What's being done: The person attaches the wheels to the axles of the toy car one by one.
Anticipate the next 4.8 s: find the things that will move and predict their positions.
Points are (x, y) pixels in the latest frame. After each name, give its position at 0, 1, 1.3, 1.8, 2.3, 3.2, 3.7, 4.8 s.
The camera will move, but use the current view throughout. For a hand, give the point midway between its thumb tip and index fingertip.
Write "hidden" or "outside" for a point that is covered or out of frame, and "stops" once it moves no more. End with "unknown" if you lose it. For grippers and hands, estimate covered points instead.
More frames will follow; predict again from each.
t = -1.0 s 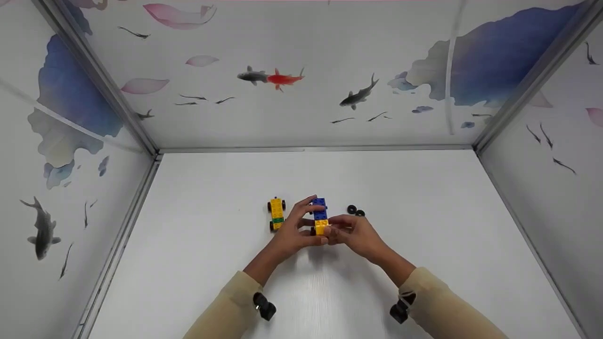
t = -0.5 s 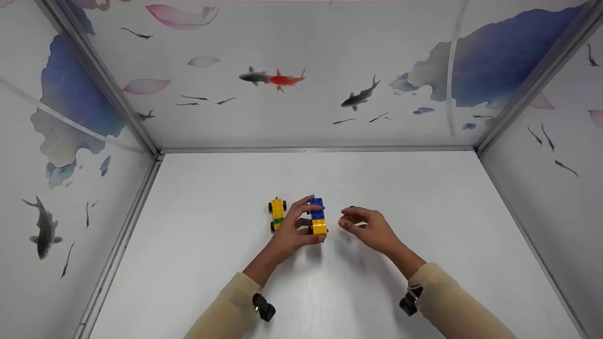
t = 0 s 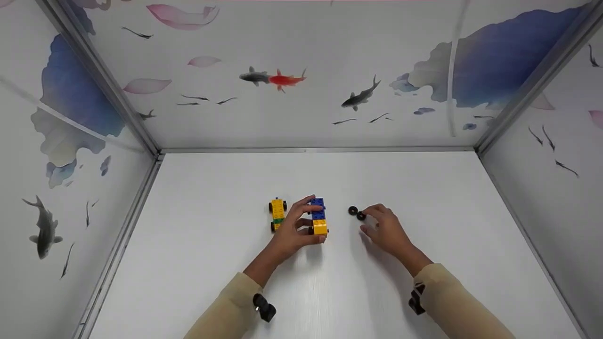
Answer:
small black wheel: (361, 216) (364, 223) (363, 218) (350, 209) (334, 209) (335, 211) (334, 210) (331, 209)
right hand: (364, 221) (367, 227) (364, 218) (351, 212) (337, 212) (337, 215) (336, 214) (343, 209)

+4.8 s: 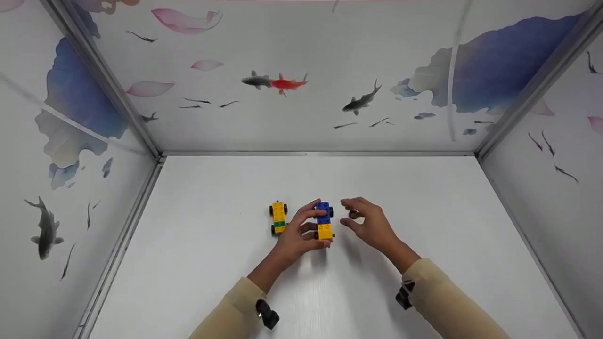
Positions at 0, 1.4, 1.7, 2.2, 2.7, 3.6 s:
small black wheel: (353, 215) (354, 218) (347, 217) (335, 221) (331, 224) (331, 225)
right hand: (344, 213) (356, 221) (348, 218) (337, 224) (334, 228) (332, 231)

